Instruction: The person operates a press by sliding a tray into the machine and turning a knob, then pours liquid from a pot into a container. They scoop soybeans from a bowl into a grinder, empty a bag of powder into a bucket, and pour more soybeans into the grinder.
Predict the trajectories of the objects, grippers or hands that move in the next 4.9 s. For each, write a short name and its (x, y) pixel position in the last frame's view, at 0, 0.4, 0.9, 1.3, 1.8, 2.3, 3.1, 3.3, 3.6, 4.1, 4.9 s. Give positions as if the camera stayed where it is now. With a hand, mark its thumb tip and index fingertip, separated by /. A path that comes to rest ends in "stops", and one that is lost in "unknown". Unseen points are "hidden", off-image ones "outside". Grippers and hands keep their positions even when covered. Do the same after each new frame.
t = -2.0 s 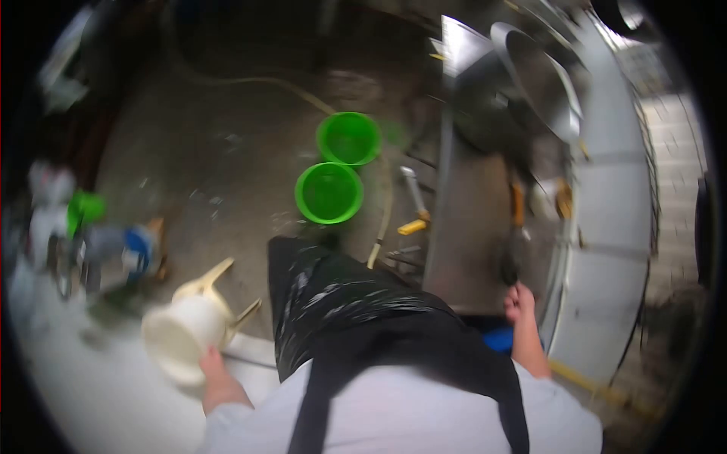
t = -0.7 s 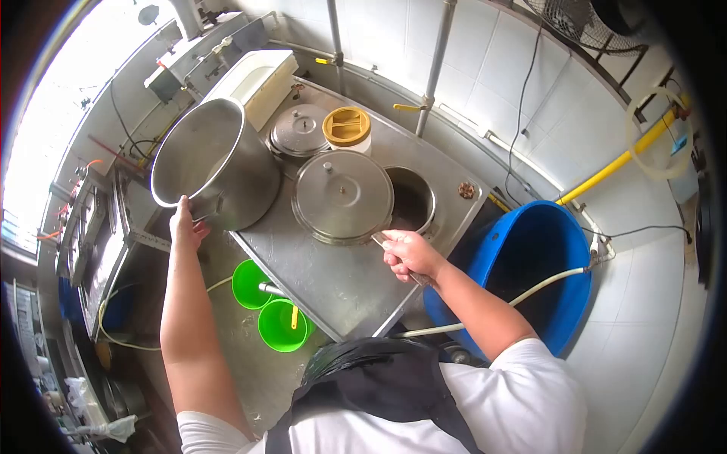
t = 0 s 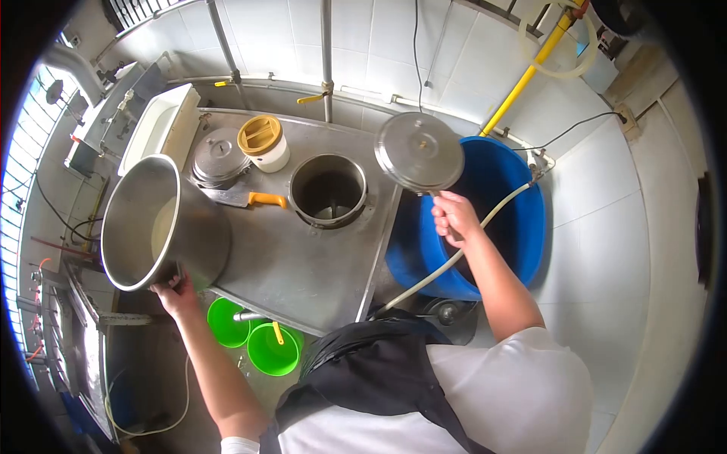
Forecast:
tall steel stockpot: (161, 225) (188, 263) (245, 254) (276, 232) (278, 239) (281, 233) (287, 224) (288, 222) (286, 216) (280, 198) (281, 193)
round steel lid with handle: (419, 151) (432, 158) (432, 157) (444, 165) (439, 170) (438, 171) (436, 172) (439, 170) (442, 169) (444, 171) (450, 175)
left hand: (151, 278)/(158, 267) (154, 329)/(163, 324) (163, 264)/(176, 287) (210, 192)/(221, 205) (215, 185)/(217, 194) (240, 171)/(245, 175) (270, 130)/(270, 136) (278, 127)/(279, 130) (288, 117)/(283, 122) (309, 97)/(302, 105) (312, 98)/(305, 104)
right hand: (435, 196)/(437, 197) (447, 198)/(449, 200) (449, 199)/(448, 202) (461, 208)/(460, 210) (459, 211)/(458, 214) unknown

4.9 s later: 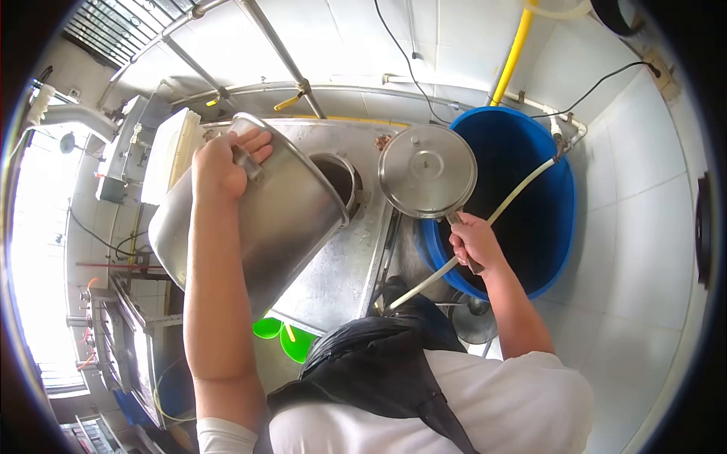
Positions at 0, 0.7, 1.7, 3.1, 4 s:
tall steel stockpot: (256, 213) (193, 334) outside outside outside
round steel lid with handle: (427, 170) (302, 197) hidden hidden hidden
left hand: (232, 134)/(238, 135) (138, 392)/(148, 399) outside (372, 426)/(377, 424) outside
right hand: (454, 226)/(454, 228) (338, 219)/(340, 221) (247, 433)/(263, 438) (320, 447)/(319, 448) (238, 390)/(243, 391)

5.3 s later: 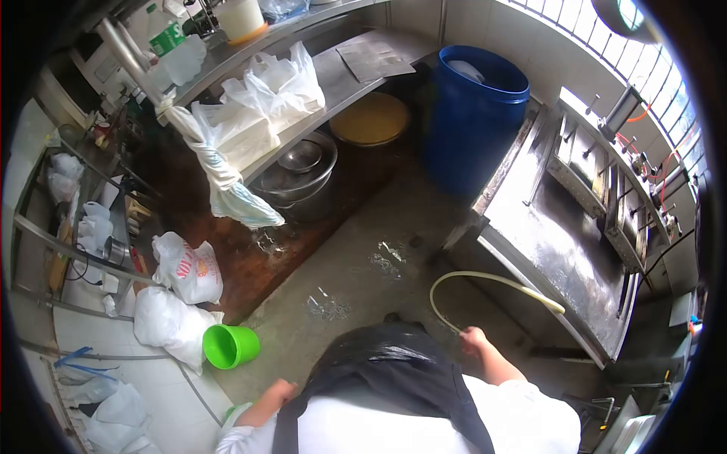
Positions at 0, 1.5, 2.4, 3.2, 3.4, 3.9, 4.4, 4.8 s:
large steel basin: (293, 170) (335, 168) (387, 49) (374, 60) stops
small steel strainer bowl: (300, 155) (316, 164) (403, 60) (374, 61) (374, 61) (374, 61) (378, 64) (394, 42)
left hand: (298, 381)/(291, 390) (318, 183)/(317, 184) (366, 82)/(363, 87) (299, 202)/(290, 200) (305, 207)/(298, 205) (331, 224)/(324, 220) (329, 246)/(320, 253) (335, 263)/(332, 274)
right hand: (460, 333)/(460, 334) (368, 162)/(372, 166) (413, 51)/(412, 54) (405, 198)/(411, 198) (394, 193)/(400, 192) (376, 83)/(375, 82) (396, 64)/(400, 63) (418, 49)/(416, 48)

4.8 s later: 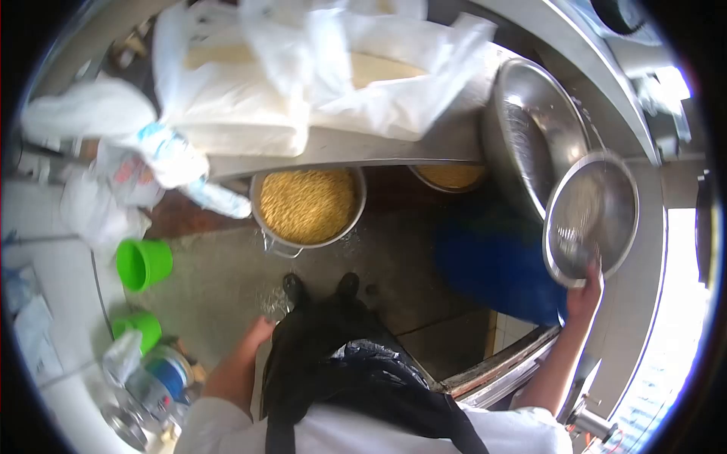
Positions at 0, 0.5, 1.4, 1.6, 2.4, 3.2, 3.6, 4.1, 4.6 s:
small steel strainer bowl: (591, 218) (351, 254) (316, 180) (331, 194) (308, 203) (327, 212) (257, 270) (122, 359) (93, 420)
two-handled steel pot of soybeans: (308, 204) (308, 204) (296, 201) (293, 201) (295, 203) (269, 209) stops
left hand: (275, 318)/(266, 320) (277, 280)/(271, 278) (291, 242)/(276, 249) (289, 243)/(276, 250) (287, 246)/(278, 252) (259, 362)/(258, 366) (273, 421)/(281, 425) (280, 444)/(288, 445) (274, 450)/(286, 450)
right hand: (591, 262)/(590, 245) (379, 267)/(390, 244) (318, 157)/(315, 146) (343, 176)/(341, 164) (325, 208)/(324, 206) (353, 223)/(348, 215) (280, 283)/(273, 272) (124, 378)/(121, 369) (90, 424)/(83, 415)

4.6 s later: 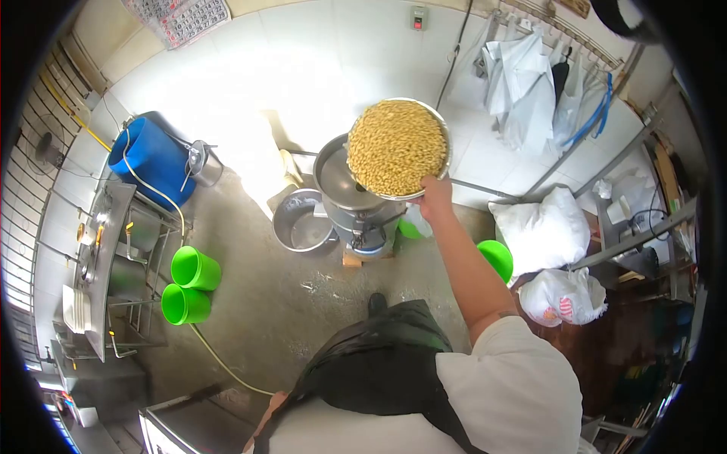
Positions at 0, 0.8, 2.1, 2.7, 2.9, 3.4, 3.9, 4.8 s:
small steel strainer bowl: (398, 148) (376, 113) outside outside (474, 444) (483, 434) (483, 452) (489, 401)
two-handled steel pot of soybeans: outside outside outside (489, 449) stops
left hand: (292, 388)/(286, 393) (266, 355)/(263, 362) (467, 449)/(471, 438) (475, 435)/(473, 426) (475, 437)/(476, 429) (473, 432)/(477, 423) (429, 420)/(427, 412) (396, 381)/(389, 367)
right hand: (422, 177)/(428, 158) (402, 149)/(406, 116) outside outside outside (476, 446)/(477, 443) outside (482, 432)/(487, 417)

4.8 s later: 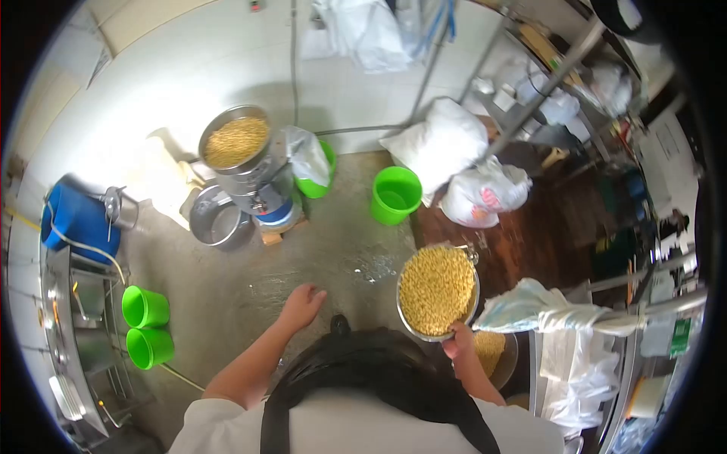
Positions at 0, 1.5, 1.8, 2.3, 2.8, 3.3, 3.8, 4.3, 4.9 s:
small steel strainer bowl: (437, 291) (223, 93) (221, 87) (218, 82) (261, 87) (366, 183) (459, 358) (492, 336) hidden
left hand: (323, 294)/(313, 286) (192, 107)/(206, 107) (195, 101)/(208, 101) (204, 98)/(213, 96) (229, 106)/(230, 106) (228, 94)/(231, 94) (239, 84)/(227, 105) (239, 64)/(226, 82) (233, 98)/(225, 113)
right hand: (449, 323)/(446, 308) (247, 78)/(242, 68) (244, 75)/(240, 59) (240, 86)/(233, 62) (270, 106)/(286, 96) (369, 221)/(369, 219) (439, 373)/(440, 371) (475, 318)/(470, 319) (470, 231)/(472, 234)

